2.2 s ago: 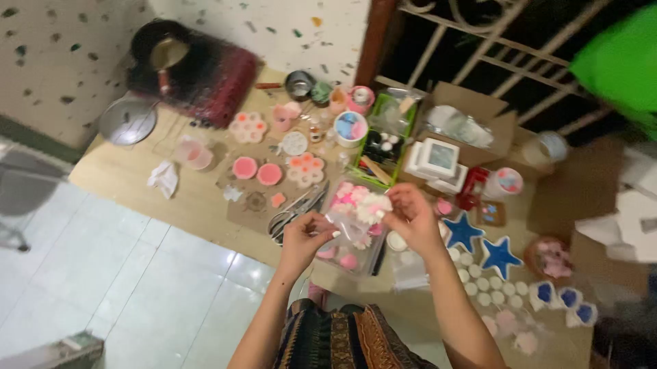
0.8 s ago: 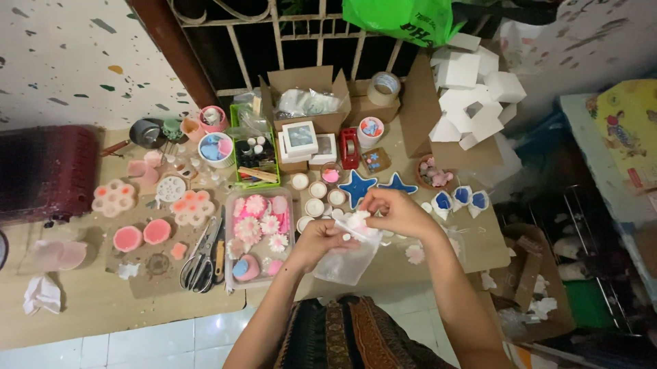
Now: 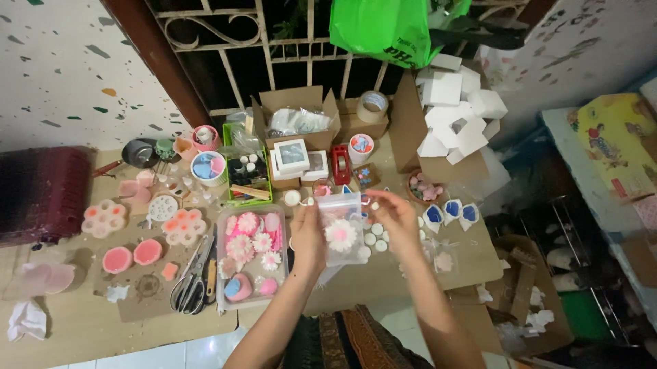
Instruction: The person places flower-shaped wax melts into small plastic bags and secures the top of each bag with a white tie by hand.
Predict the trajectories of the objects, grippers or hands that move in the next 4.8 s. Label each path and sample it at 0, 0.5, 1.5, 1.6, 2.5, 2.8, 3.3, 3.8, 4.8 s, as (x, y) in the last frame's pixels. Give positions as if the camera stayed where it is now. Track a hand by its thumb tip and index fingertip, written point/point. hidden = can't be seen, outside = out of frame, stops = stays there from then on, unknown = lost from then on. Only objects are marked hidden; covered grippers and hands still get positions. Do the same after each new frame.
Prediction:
white flower wax melt with pink center: (341, 235) (328, 217) (338, 229) (346, 241) (342, 239) (338, 229) (339, 226) (343, 231) (366, 266)
small clear bag with white tie: (341, 230) (331, 214) (339, 225) (347, 235) (343, 233) (338, 226) (339, 224) (344, 225) (367, 262)
left hand: (312, 204)/(323, 195) (285, 198)/(301, 192) (349, 241)/(344, 206) (351, 226)/(349, 213) (335, 204)/(337, 198) (333, 205)/(337, 200) (332, 209)/(334, 202) (319, 197)/(323, 197) (351, 234)/(350, 224)
right hand: (368, 208)/(364, 193) (402, 190)/(394, 188) (357, 205)/(351, 200) (356, 198)/(350, 192) (348, 210)/(342, 199) (348, 210)/(344, 199) (347, 211)/(341, 202) (386, 216)/(384, 211) (366, 271)/(367, 266)

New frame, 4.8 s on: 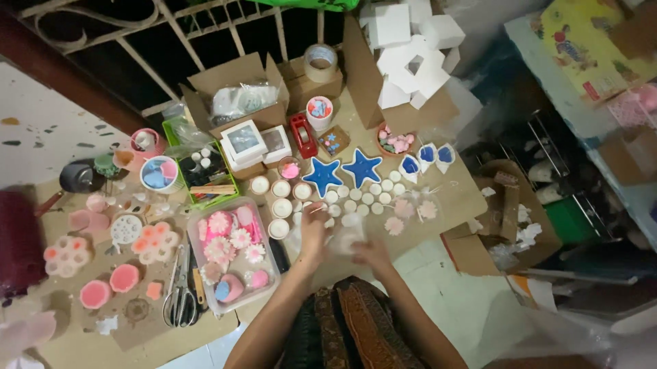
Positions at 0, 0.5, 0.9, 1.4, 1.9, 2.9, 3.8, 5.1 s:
white flower wax melt with pink center: (350, 240) (394, 215) stops
small clear bag with white tie: (350, 236) (396, 211) stops
pink flower wax melt: (219, 222) (219, 222) (219, 222) (219, 222) (211, 221) (211, 244) (308, 229) (298, 211)
small clear bag with white tie: hidden (312, 243) (307, 245) (261, 280) (198, 304) (201, 272) (306, 247) (288, 202)
left hand: (325, 215)/(322, 205) (207, 285)/(202, 284) (210, 301)/(206, 301) (237, 269)/(263, 272) (188, 308)/(191, 299) (204, 283)/(192, 269) (280, 202)/(296, 194) (278, 194)/(278, 185)
right hand: (351, 245)/(352, 238) (360, 216)/(360, 211) (316, 237)/(318, 235) (272, 279)/(262, 276) (213, 237)/(210, 235) (217, 242)/(205, 227) (305, 215)/(299, 212) (326, 178)/(313, 175)

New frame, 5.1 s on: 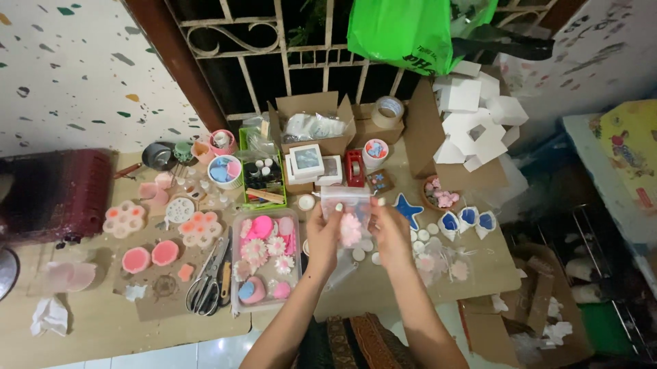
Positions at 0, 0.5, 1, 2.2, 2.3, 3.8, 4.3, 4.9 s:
pink flower wax melt: (349, 230) (354, 244) (347, 241) (346, 249) (353, 249) (350, 254) (354, 250) (344, 258)
small clear bag with white tie: (346, 217) (352, 233) (348, 236) (345, 249) (351, 248) (352, 252) (357, 246) (347, 255)
left hand: (340, 208)/(341, 201) (330, 204)/(346, 203) (306, 210)/(326, 205) (358, 243)/(347, 199) (355, 264)/(360, 233) (344, 223)/(346, 226) (339, 216)/(340, 219) (323, 217)/(323, 219)
right hand: (384, 206)/(372, 200) (372, 208)/(372, 204) (403, 208)/(403, 208) (358, 227)/(350, 225) (360, 223)/(355, 221) (367, 236)/(360, 225) (383, 242)/(379, 234) (400, 260)/(398, 258)

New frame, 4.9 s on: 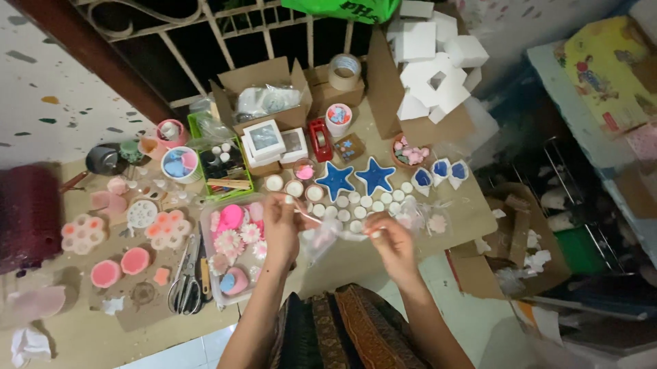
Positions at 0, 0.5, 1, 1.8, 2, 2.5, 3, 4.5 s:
pink flower wax melt: (316, 238) (358, 259) (382, 248) stops
small clear bag with white tie: (319, 235) (359, 255) (382, 245) stops
pale pink flower wax melt: (216, 221) (216, 221) (216, 221) (216, 221) (216, 221) (216, 216) (171, 227) (311, 228)
small clear bag with white tie: hidden hidden (326, 243) (279, 235) (250, 289) (192, 299) (171, 270) (309, 212)
left hand: (289, 198)/(291, 200) (332, 232)/(324, 225) (261, 276)/(260, 273) (243, 252)/(277, 259) (237, 269)/(254, 264) (185, 300)/(185, 297) (166, 280)/(157, 278) (271, 194)/(294, 188)
right hand: (373, 232)/(371, 230) (363, 253)/(363, 254) (340, 243)/(341, 231) (301, 241)/(296, 237) (262, 273)/(250, 275) (215, 210)/(225, 209) (203, 219)/(197, 211) (336, 206)/(333, 183)

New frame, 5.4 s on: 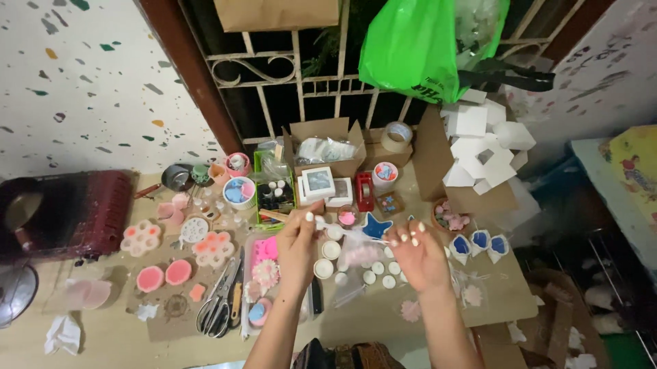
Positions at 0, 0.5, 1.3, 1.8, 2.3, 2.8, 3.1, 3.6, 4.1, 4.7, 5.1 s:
pale pink flower wax melt: (361, 254) (365, 268) (372, 283) (369, 276) (365, 268) (365, 266) (362, 264) (369, 260) (374, 277) stops
small clear bag with white tie: (360, 249) (363, 265) (372, 279) (369, 273) (366, 265) (366, 265) (363, 263) (369, 257) (372, 270) stops
left hand: (310, 215)/(319, 204) (372, 267)/(365, 225) (370, 252)/(373, 249) (363, 247)/(364, 250) (359, 245)/(358, 249) (360, 241)/(361, 244) (346, 233)/(350, 238) (348, 233)/(349, 237) (380, 256)/(373, 242) (374, 255)/(371, 244) (366, 245)/(369, 242)
right hand: (422, 230)/(417, 242) (373, 253)/(364, 247) (377, 251)/(376, 249) (378, 249)/(374, 241) (376, 251)/(370, 245) (378, 258)/(374, 250) (398, 268)/(399, 262) (391, 263)/(401, 251) (399, 246)/(400, 238) (391, 260)/(400, 243) (395, 259)/(397, 252)

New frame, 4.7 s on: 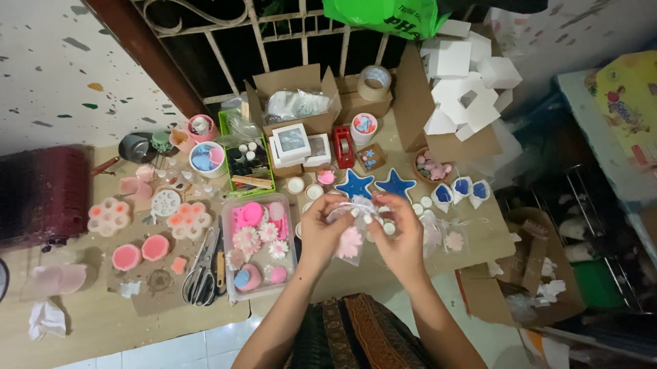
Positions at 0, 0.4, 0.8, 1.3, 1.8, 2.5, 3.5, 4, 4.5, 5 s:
pale pink flower wax melt: (348, 243) (347, 239) (346, 236) (345, 233) (341, 233) (308, 255) outside outside (309, 312) (293, 276)
small clear bag with white tie: (350, 235) (350, 230) (349, 228) (347, 225) (345, 226) (310, 250) outside outside (308, 309) (298, 274)
left hand: (352, 214)/(349, 203) (344, 204)/(346, 200) (334, 199)/(340, 200) (329, 198)/(334, 201) (318, 200)/(320, 202) (275, 219)/(278, 224) (363, 329)/(361, 334) outside (310, 299)/(309, 297) (309, 273)/(314, 254)
right hand: (370, 219)/(378, 200) (374, 218)/(375, 210) (384, 227)/(385, 222) (384, 238)/(380, 213) (377, 238)/(376, 231) (352, 287)/(354, 288) outside/(377, 361) outside (304, 318)/(314, 306) (304, 295)/(316, 289)

